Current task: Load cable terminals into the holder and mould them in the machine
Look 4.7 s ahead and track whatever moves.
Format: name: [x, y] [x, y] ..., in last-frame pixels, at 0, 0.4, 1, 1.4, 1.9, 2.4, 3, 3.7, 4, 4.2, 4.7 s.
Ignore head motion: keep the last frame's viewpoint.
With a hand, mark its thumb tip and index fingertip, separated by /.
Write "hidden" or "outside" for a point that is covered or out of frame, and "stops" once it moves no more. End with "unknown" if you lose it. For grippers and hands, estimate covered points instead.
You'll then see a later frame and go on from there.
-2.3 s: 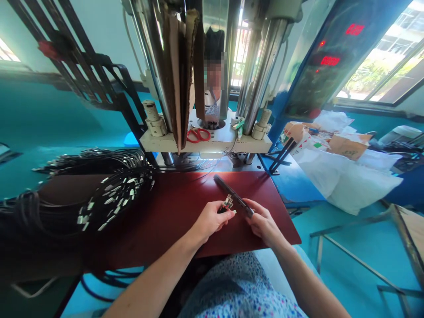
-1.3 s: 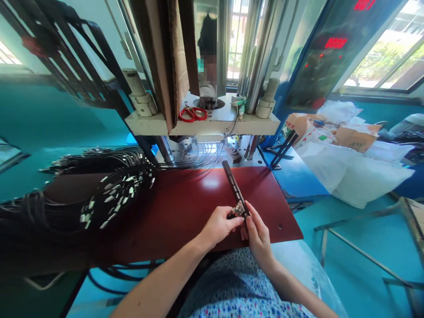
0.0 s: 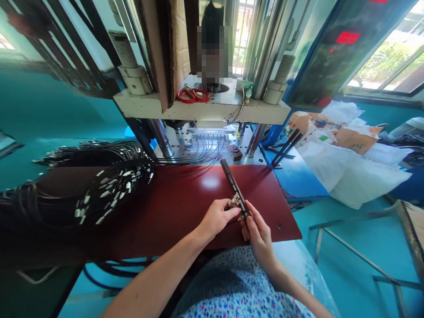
dark metal terminal holder bar: [236, 189] [238, 189] [231, 192] [235, 189] [233, 191] [229, 192] [231, 192] [229, 193] [229, 195] stops
bunch of black cables with terminals: [231, 208] [223, 202] [224, 205] [216, 208] [221, 206] [220, 208] [219, 211] [217, 214] [216, 216] [216, 216] [213, 218]
left hand: [241, 208]/[240, 213] [235, 199]/[233, 208] [236, 203]/[231, 208] [226, 194]/[227, 201] [235, 201]/[229, 204] [233, 199]/[228, 203] [228, 195]/[223, 199] [214, 183]/[214, 192] [221, 190]/[215, 199] [221, 191]/[216, 199] [211, 198]/[211, 199]

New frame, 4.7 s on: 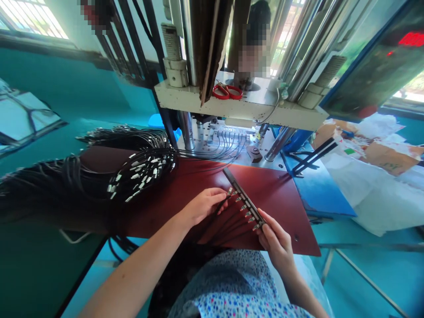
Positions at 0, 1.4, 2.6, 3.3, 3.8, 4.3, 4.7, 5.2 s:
left hand: [232, 197]/[230, 198] [233, 203]/[232, 184] [230, 195]/[224, 200] [218, 190]/[215, 190] [224, 189]/[220, 196] [223, 188]/[218, 194] [225, 185]/[221, 192] [238, 214]/[236, 215]

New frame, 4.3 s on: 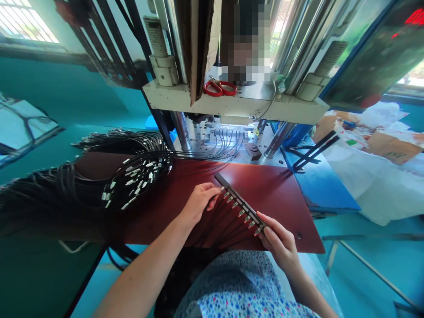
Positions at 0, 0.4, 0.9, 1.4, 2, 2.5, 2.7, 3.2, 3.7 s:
left hand: [222, 189]/[216, 195] [223, 186]/[220, 193] [238, 215]/[235, 216] [238, 211]/[240, 217] [244, 220]/[244, 222] [244, 219]/[247, 222] [244, 218]/[246, 222] [247, 230]/[248, 230] [209, 160]/[207, 152]
right hand: [264, 228]/[257, 215] [261, 230]/[253, 214] [262, 227]/[255, 213] [263, 228]/[254, 214] [264, 228]/[255, 214] [265, 227]/[256, 214] [264, 227]/[256, 213] [264, 222]/[256, 211] [257, 220]/[260, 218]

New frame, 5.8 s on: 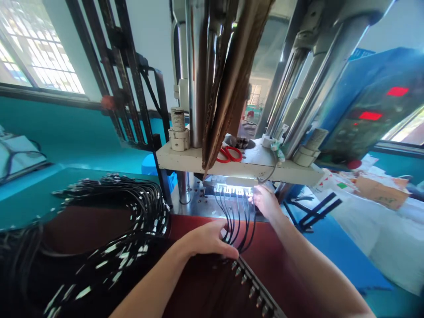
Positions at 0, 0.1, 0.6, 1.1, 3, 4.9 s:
dark metal terminal holder bar: [260, 288] [260, 288] [260, 288] [260, 288] [249, 276] hidden
dark metal terminal holder bar: [231, 187] [232, 188] [233, 207] [268, 211] [283, 250] [283, 250]
bunch of black cables with terminals: [235, 296] [235, 296] [235, 296] [235, 296] [226, 307] [228, 213]
bunch of black cables with terminals: hidden [235, 226] [239, 247] [260, 317] hidden hidden
right hand: [255, 184]/[254, 186] [258, 189]/[256, 190] [272, 209]/[268, 210] [301, 220]/[299, 224] outside/[275, 308] [247, 189]/[244, 187]

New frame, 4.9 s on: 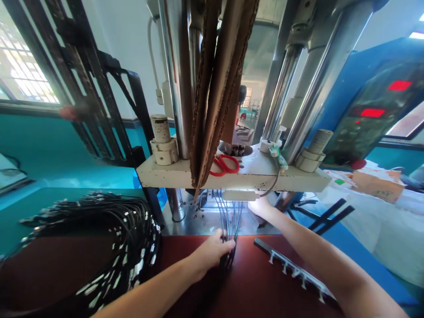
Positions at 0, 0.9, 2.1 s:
left hand: [238, 243]/[232, 239] [213, 211]/[225, 202] [217, 210]/[229, 201]
right hand: [246, 197]/[243, 195] [244, 206]/[237, 200] [243, 203]/[235, 200]

